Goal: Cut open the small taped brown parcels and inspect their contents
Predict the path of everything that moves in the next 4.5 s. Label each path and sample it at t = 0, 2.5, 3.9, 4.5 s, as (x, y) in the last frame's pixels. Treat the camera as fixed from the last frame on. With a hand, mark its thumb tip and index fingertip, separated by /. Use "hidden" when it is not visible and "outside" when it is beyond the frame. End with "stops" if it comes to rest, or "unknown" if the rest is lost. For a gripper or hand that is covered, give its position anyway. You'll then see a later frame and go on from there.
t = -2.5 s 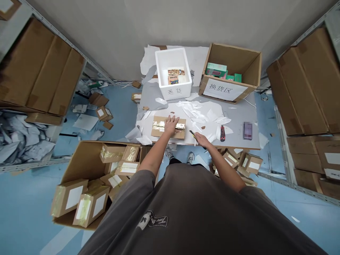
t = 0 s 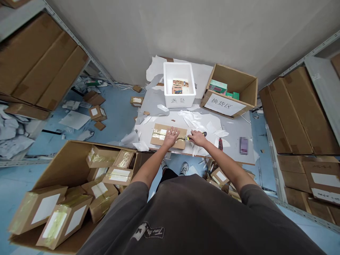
small taped brown parcel: (168, 136) (166, 128) (166, 130) (167, 131)
yellow and black utility knife: (194, 136) (192, 130) (187, 134) (195, 145)
left hand: (179, 138)/(181, 132) (173, 141)/(174, 133) (174, 145)/(179, 130) (175, 146)/(179, 131)
right hand: (190, 140)/(190, 139) (184, 127)/(188, 129) (185, 136)/(187, 136) (183, 140)/(188, 141)

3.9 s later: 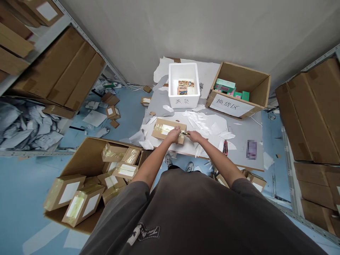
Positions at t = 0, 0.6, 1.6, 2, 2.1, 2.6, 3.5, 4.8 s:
yellow and black utility knife: (190, 135) (197, 146) (195, 136) (195, 136) (195, 135) (195, 133) (194, 131) (194, 130)
left hand: (176, 146)/(182, 131) (177, 146)/(182, 132) (180, 133)/(181, 127) stops

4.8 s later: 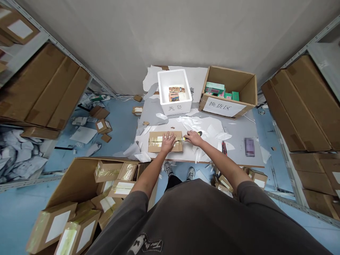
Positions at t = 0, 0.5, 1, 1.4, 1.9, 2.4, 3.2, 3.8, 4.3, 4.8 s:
small taped brown parcel: (165, 142) (166, 142) (166, 142) (165, 142) (165, 142) (164, 145) (164, 148) (165, 148) (165, 144) (160, 145)
yellow and black utility knife: (191, 136) (197, 137) (197, 141) (207, 149) stops
green product box with pink picture: hidden hidden hidden hidden hidden hidden (161, 150) (161, 150) (158, 145) (164, 142)
left hand: (177, 140)/(177, 136) (177, 141)/(177, 136) (177, 140)/(176, 136) (177, 140)/(177, 135) (173, 133)/(172, 133) (145, 142)/(146, 137) (163, 157)/(161, 160) (166, 167)/(164, 160) (157, 162)/(159, 159) (155, 146)/(158, 135)
right hand: (186, 141)/(185, 139) (193, 138)/(193, 136) (194, 141)/(194, 140) (212, 144)/(210, 146) (183, 144)/(183, 143) (168, 130)/(173, 127) unknown

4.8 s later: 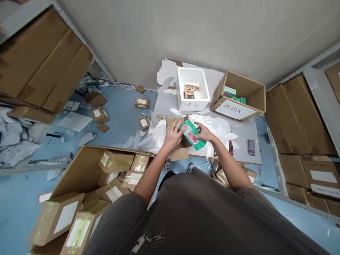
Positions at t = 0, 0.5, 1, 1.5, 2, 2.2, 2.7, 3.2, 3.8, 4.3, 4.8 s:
green product box with pink picture: (192, 135) (215, 128) (206, 131) (207, 133) (207, 133) (208, 136) (206, 137) (206, 139) (206, 135) (215, 140) (230, 148)
light blue bottle: hidden hidden hidden hidden hidden hidden hidden hidden (210, 134) (224, 127) (227, 121)
left hand: (180, 138)/(185, 128) (208, 137)/(204, 129) (203, 134)/(203, 125) (205, 134)/(207, 128) (204, 128)/(208, 127) (205, 135)/(208, 135) (204, 135)/(205, 134) (203, 145)/(205, 133) (203, 143)/(203, 132) (216, 137)/(212, 119) (228, 136)/(218, 114)
right hand: (193, 137)/(192, 123) (218, 131)/(217, 124) (203, 135)/(202, 128) (204, 137)/(202, 130) (205, 139)/(205, 129) (205, 137)/(207, 130) (209, 140)/(209, 133) (204, 142)/(204, 137) (210, 136)/(212, 132) (228, 120)/(232, 116) (239, 129)/(232, 109)

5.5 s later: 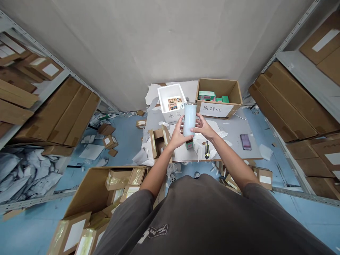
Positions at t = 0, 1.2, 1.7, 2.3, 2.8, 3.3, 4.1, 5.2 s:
light blue bottle: (190, 120) (191, 121) (187, 121) (188, 132) (187, 133) (184, 133) hidden hidden
left hand: (194, 136)/(183, 115) (195, 137)/(182, 115) (194, 137)/(179, 115) (187, 124)/(186, 113) (188, 129)/(187, 121) (186, 131)/(184, 123) (193, 140)/(191, 134) (189, 145)/(190, 139)
right hand: (190, 130)/(192, 112) (188, 131)/(194, 113) (187, 134)/(191, 115) (188, 140)/(189, 124) (193, 139)/(193, 133) (192, 137)/(195, 138) (193, 140)/(197, 141) (196, 144)/(194, 138)

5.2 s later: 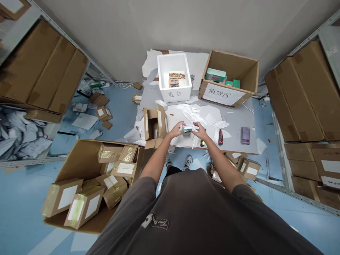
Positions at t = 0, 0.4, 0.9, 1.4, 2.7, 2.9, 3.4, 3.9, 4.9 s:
small taped brown parcel: (155, 125) (155, 125) (155, 125) (155, 125) (155, 125) (155, 125) (155, 125) (154, 127) (164, 122)
green product box with pink picture: (188, 130) (187, 129) (187, 129) (187, 130) (231, 71) (231, 78) stops
left hand: (184, 132)/(186, 126) (186, 132)/(187, 128) (186, 134)/(186, 129) (187, 133)/(184, 123) (235, 59)/(229, 53) (227, 62)/(221, 54) (174, 103)/(171, 91) (153, 146)/(154, 136) (155, 142)/(156, 130)
right hand: (192, 132)/(191, 125) (190, 131)/(188, 129) (190, 133)/(188, 129) (188, 133)/(187, 123) (249, 57)/(247, 60) (249, 59)/(247, 61) (204, 89)/(209, 76) (156, 141)/(152, 128) (167, 142)/(165, 132)

